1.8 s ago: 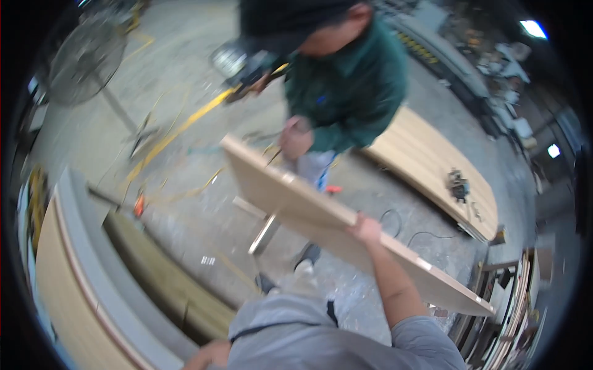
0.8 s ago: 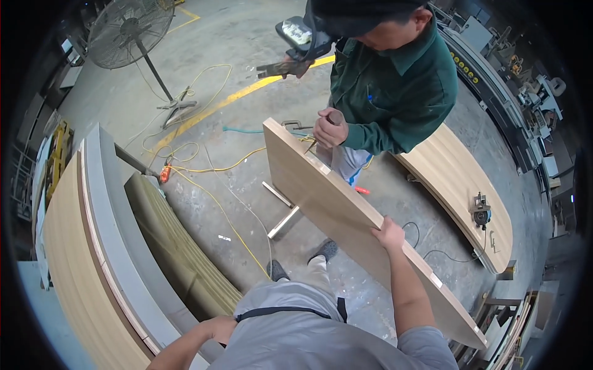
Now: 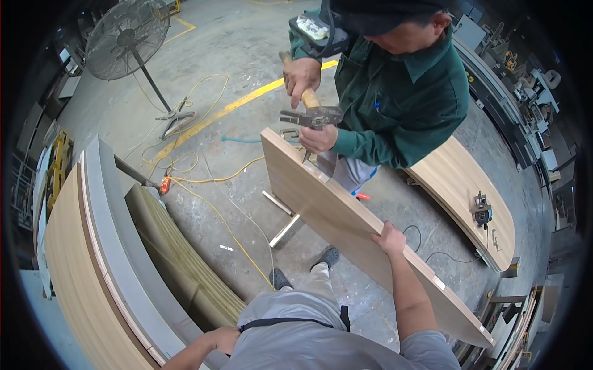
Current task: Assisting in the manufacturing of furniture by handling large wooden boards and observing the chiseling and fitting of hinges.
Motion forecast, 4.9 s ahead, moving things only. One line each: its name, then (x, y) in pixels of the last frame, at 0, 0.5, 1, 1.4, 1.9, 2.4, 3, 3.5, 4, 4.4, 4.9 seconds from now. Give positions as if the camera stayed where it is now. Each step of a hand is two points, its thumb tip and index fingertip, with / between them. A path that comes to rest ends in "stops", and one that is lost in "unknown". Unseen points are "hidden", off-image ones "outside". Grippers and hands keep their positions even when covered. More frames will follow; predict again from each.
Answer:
right hand: (374, 237)/(387, 230) (376, 226)/(387, 218) (379, 224)/(389, 220) (380, 220)/(389, 206) (383, 217)/(390, 205) (383, 218)/(388, 202) (384, 218)/(391, 208) (382, 222)/(390, 218) (380, 224)/(389, 219) (376, 226)/(388, 222) (376, 229)/(388, 220)

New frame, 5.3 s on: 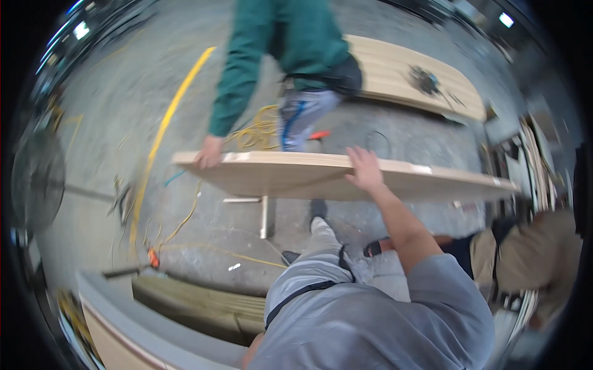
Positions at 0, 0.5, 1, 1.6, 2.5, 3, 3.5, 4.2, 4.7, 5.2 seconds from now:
left hand: (263, 356)/(263, 352) (249, 296)/(244, 294) (308, 236)/(304, 230) (350, 175)/(345, 159) (336, 175)/(328, 160) (342, 177)/(329, 167) (343, 179)/(328, 171) (334, 182)/(325, 171) (328, 187)/(320, 177) (333, 187)/(320, 179)
right hand: (349, 177)/(352, 149) (385, 192)/(395, 165) (418, 187)/(428, 167) (386, 246)/(389, 246) (353, 286)/(356, 287) (368, 277)/(367, 274) (379, 277)/(376, 274) (365, 236)/(369, 232) (396, 165)/(400, 162) (397, 171)/(399, 168)

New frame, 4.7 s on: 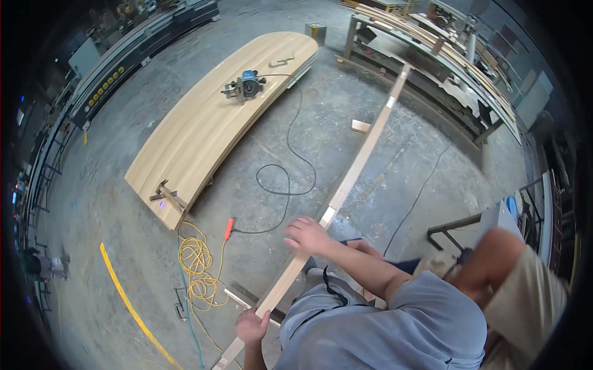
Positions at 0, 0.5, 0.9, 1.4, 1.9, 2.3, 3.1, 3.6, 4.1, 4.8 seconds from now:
left hand: (269, 314)/(256, 312) (271, 313)/(258, 313) (271, 312)/(258, 313) (260, 306)/(252, 311) (259, 306)/(251, 310) (221, 353)/(217, 364) (264, 322)/(250, 313) (293, 277)/(282, 265) (342, 217)/(342, 213) (445, 101)/(443, 103)
right hand: (288, 243)/(289, 234) (296, 240)/(295, 231) (297, 235)/(299, 230) (297, 229)/(298, 227) (300, 225)/(302, 222) (300, 223)/(302, 220) (347, 268)/(350, 262) (390, 325)/(389, 327) (455, 200)/(452, 201) (441, 213)/(436, 218)

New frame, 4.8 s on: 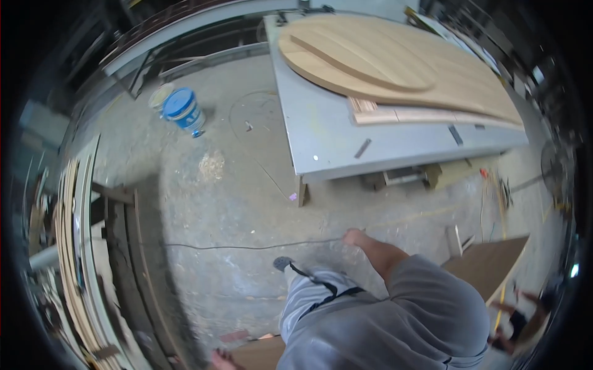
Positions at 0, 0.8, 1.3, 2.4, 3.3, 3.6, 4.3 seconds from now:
black metal butt hinge: (455, 135) (455, 135) (455, 135) (479, 142) (531, 250) (533, 249) (531, 256)
left hand: (213, 353)/(214, 351) (283, 234)/(283, 230) (439, 143)/(444, 136) (472, 140)/(470, 144) (525, 251)/(523, 254) stops
right hand: (340, 244)/(345, 242) (370, 328)/(369, 327) (394, 302)/(390, 303) (461, 264)/(457, 264) (525, 248)/(524, 252) (528, 248)/(526, 252) (526, 260)/(524, 258)

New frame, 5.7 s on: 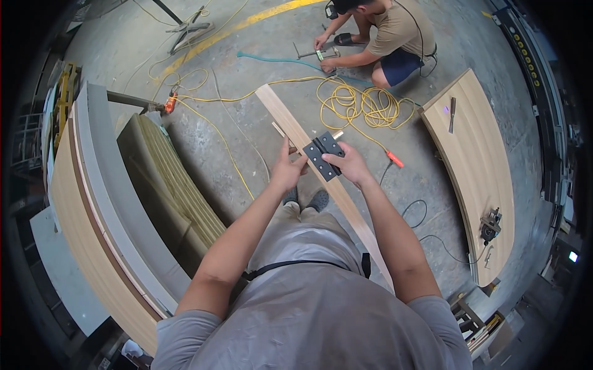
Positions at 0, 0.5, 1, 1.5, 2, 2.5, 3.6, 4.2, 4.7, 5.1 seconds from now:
left hand: (305, 157)/(286, 136) (309, 157)/(288, 138) (315, 157)/(292, 140) (314, 158)/(290, 143) (313, 156)/(298, 141) (311, 154)/(305, 142) (311, 154)/(302, 140) stops
right hand: (324, 158)/(326, 152) (322, 163)/(329, 154) (323, 163)/(331, 154) (323, 163)/(332, 154) (320, 163)/(332, 153) (328, 173)/(343, 165) (329, 168)/(345, 152) (332, 165)/(345, 152) (333, 164)/(347, 152) (330, 164)/(343, 156)

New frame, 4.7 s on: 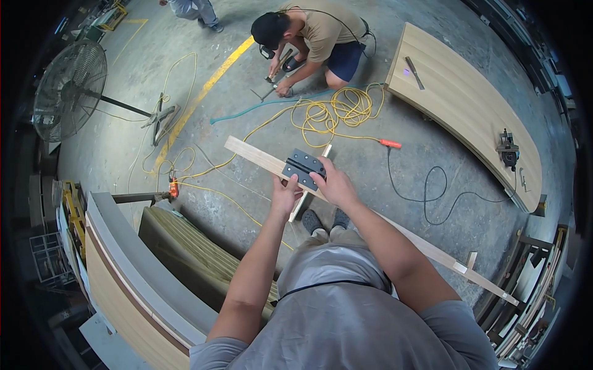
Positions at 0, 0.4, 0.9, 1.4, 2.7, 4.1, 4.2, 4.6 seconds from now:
black metal butt hinge: (304, 169) (305, 170) (304, 169) (361, 154) (460, 256) stops
left hand: (295, 176)/(285, 168) (294, 180)/(283, 170) (271, 278)/(271, 272) (270, 242)/(269, 234) (327, 272)/(323, 264) (349, 272)/(345, 265) (374, 267)/(372, 260) (449, 271)/(457, 266)
right hand: (315, 175)/(323, 159) (313, 176)/(323, 164) (310, 179)/(319, 168) (370, 163)/(373, 154) (464, 265)/(465, 255) stops

